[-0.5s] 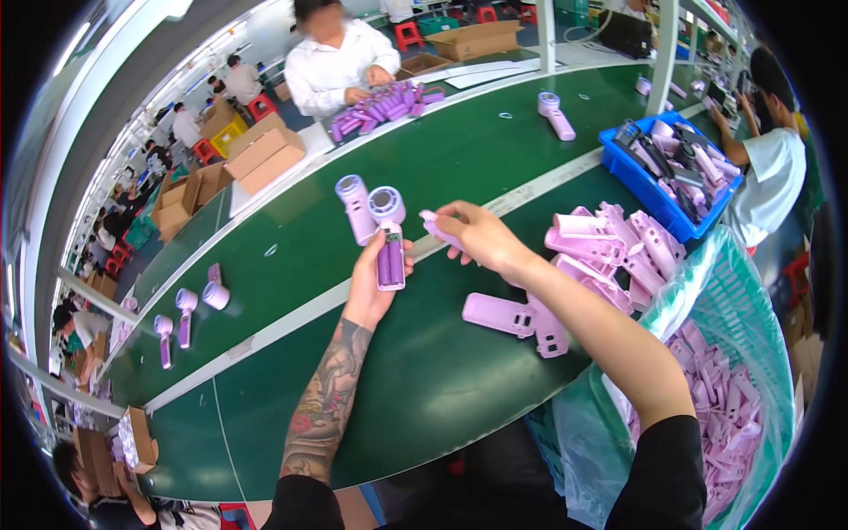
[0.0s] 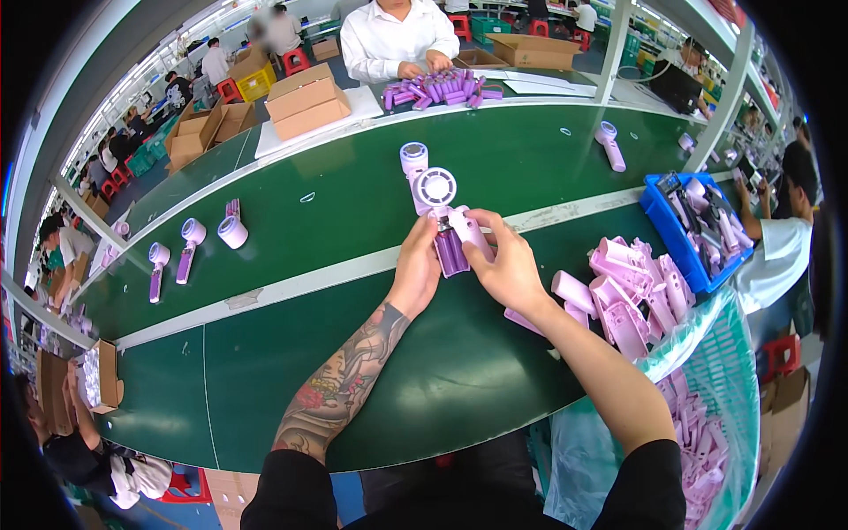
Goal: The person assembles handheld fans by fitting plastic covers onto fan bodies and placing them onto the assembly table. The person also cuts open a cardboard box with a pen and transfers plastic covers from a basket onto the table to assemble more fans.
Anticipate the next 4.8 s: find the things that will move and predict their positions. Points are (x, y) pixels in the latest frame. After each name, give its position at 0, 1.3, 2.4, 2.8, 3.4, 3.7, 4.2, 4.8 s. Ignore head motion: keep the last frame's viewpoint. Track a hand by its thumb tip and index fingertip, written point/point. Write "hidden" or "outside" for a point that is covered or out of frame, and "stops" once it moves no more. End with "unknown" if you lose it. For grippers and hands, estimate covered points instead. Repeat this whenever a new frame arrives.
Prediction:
lilac handheld fan body: (443, 220) (461, 219) (424, 192) (417, 190) stops
pink plastic handle cover: (469, 233) (471, 241) (438, 207) (428, 203) stops
lilac handheld fan body: (232, 227) (232, 227) (232, 227) (280, 204) (308, 216) (353, 250) (355, 264) (376, 264)
pink plastic handle cover: hidden hidden (610, 254) (454, 250) (432, 280) (420, 263) (410, 266) (419, 273)
left hand: (431, 217)/(447, 211) (469, 241)/(462, 213) (396, 186)/(386, 194) (293, 206)/(261, 215) (285, 205)/(299, 203) (330, 227)/(358, 217) (356, 228)/(390, 217) (413, 262)/(409, 227)
right hand: (473, 248)/(472, 218) (467, 259)/(467, 247) (616, 263)/(603, 234) (469, 257)/(469, 228) (456, 291)/(431, 266) (442, 284)/(425, 250) (442, 285)/(424, 253) (433, 286)/(433, 259)

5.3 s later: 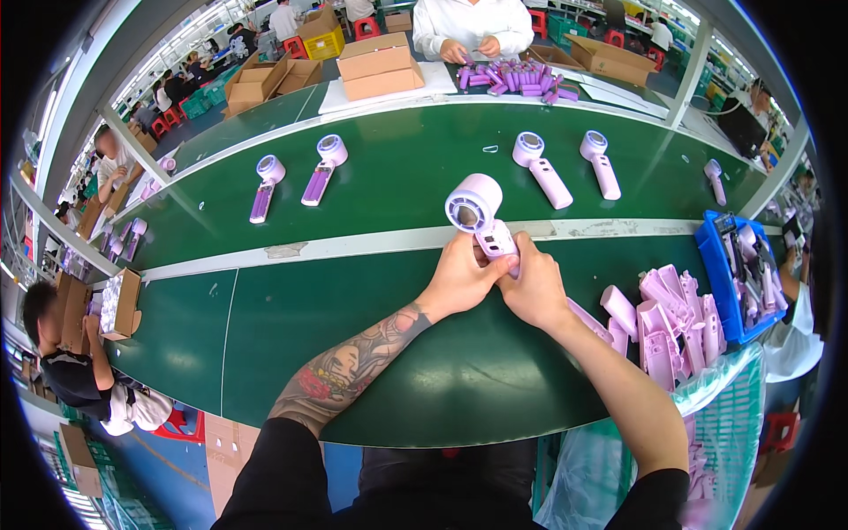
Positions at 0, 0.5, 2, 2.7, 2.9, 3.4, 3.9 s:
lilac handheld fan body: (486, 228) (496, 230) (474, 173) stops
pink plastic handle cover: (500, 248) (513, 254) (483, 190) stops
lilac handheld fan body: (323, 168) (323, 168) (369, 170) (423, 218) (423, 221) (430, 225) (429, 234)
pink plastic handle cover: hidden hidden (494, 284) (500, 260) (506, 245) (471, 252) (477, 259)
left hand: (509, 268)/(503, 236) (517, 274)/(509, 222) (375, 183)/(363, 181) (435, 209)/(453, 209) (437, 213)/(457, 212) (461, 230)/(475, 212) (474, 251)/(478, 222)
right hand: (505, 277)/(512, 257) (517, 248)/(505, 252) (510, 294)/(495, 260) (521, 281)/(502, 244) (512, 276)/(503, 231) (477, 274)/(481, 233) (473, 273)/(485, 233)

